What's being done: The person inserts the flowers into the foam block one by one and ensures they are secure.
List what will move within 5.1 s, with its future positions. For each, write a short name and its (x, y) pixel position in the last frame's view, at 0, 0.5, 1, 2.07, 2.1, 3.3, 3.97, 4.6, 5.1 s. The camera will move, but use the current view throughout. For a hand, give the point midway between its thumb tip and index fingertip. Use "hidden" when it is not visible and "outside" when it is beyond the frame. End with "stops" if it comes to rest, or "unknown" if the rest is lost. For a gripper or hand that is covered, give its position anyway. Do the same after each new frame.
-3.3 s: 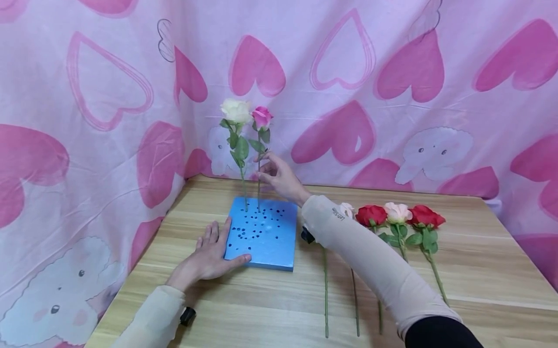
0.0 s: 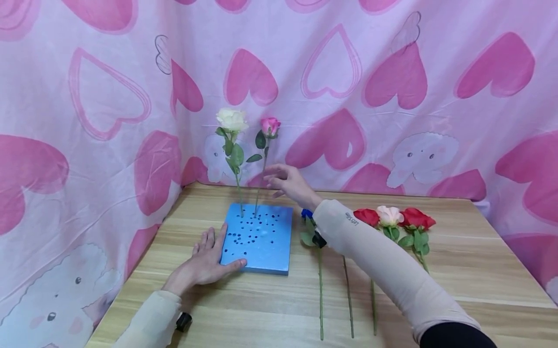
large red rose: (423, 258) (423, 258) (423, 258) (423, 258) (423, 258) (423, 258) (423, 258) (489, 285) (487, 285)
right hand: (267, 175) (275, 172) (307, 168) (410, 179) (412, 180) (440, 233) (432, 261) (426, 265) (431, 265)

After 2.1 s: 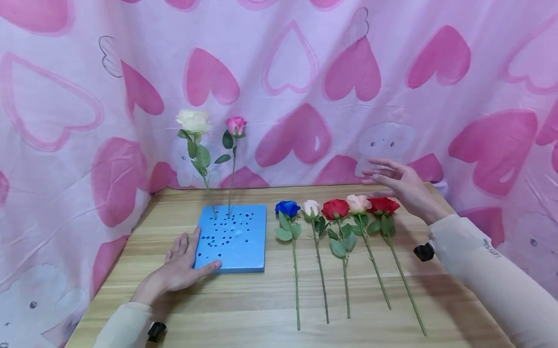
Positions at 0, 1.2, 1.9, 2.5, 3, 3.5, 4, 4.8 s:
large red rose: (395, 255) (395, 255) (395, 255) (397, 256) (398, 253) (402, 237) (399, 214) (368, 181)
right hand: (372, 168) (401, 216) (396, 243) (392, 247) (396, 247) (400, 232) (401, 209) (367, 182)

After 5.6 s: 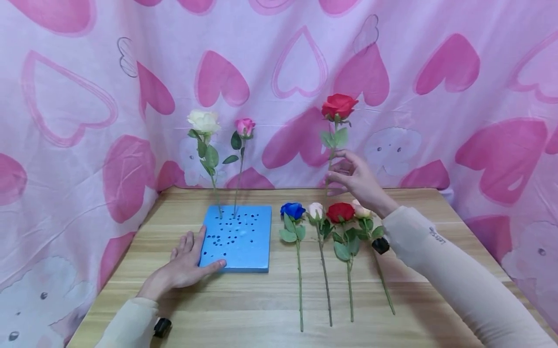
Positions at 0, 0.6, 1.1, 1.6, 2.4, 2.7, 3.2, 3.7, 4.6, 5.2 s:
large red rose: (331, 163) (292, 159) (270, 159) (259, 159) (252, 163) stops
right hand: (329, 166) (290, 162) (268, 161) (257, 162) (251, 167) (251, 169) (251, 171) (266, 168) (320, 160) (362, 165)

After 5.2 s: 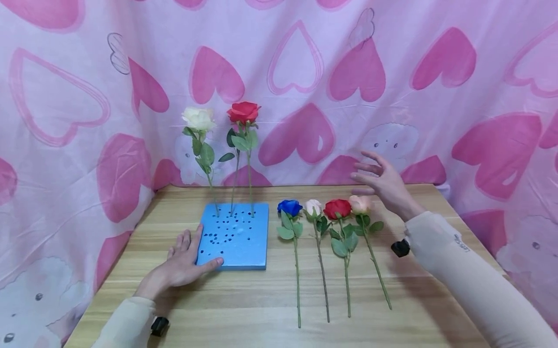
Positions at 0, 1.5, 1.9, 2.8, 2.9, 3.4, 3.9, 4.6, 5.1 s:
peach rose: (371, 248) (371, 248) (371, 248) (373, 247) (372, 247) (374, 244) (375, 232) (373, 204) (366, 183)
right hand: (359, 162) (379, 210) (378, 225) (369, 241) (369, 241) (372, 237) (375, 229) (373, 200) (366, 182)

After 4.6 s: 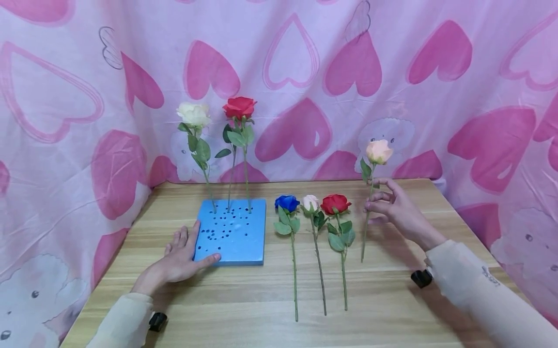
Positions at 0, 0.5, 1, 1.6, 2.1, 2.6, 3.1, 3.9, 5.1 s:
peach rose: (370, 198) (363, 177) (344, 163) (305, 156) (274, 157) (249, 161) (229, 166) (212, 172) (207, 176)
right hand: (370, 195) (363, 177) (342, 163) (302, 157) (271, 158) (247, 161) (227, 168) (208, 170) (202, 178)

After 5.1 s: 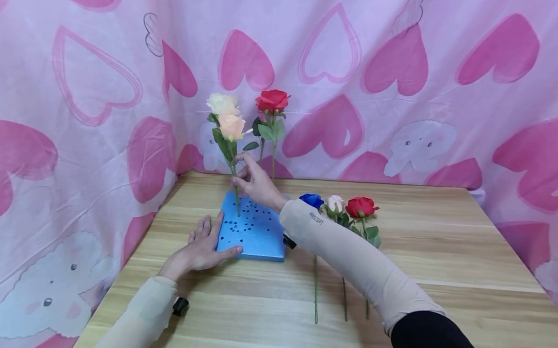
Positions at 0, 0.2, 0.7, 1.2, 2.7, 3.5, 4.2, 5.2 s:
right hand: (230, 171) (231, 174) (234, 179) (240, 174) (316, 161) (366, 167) (384, 185) (380, 223)

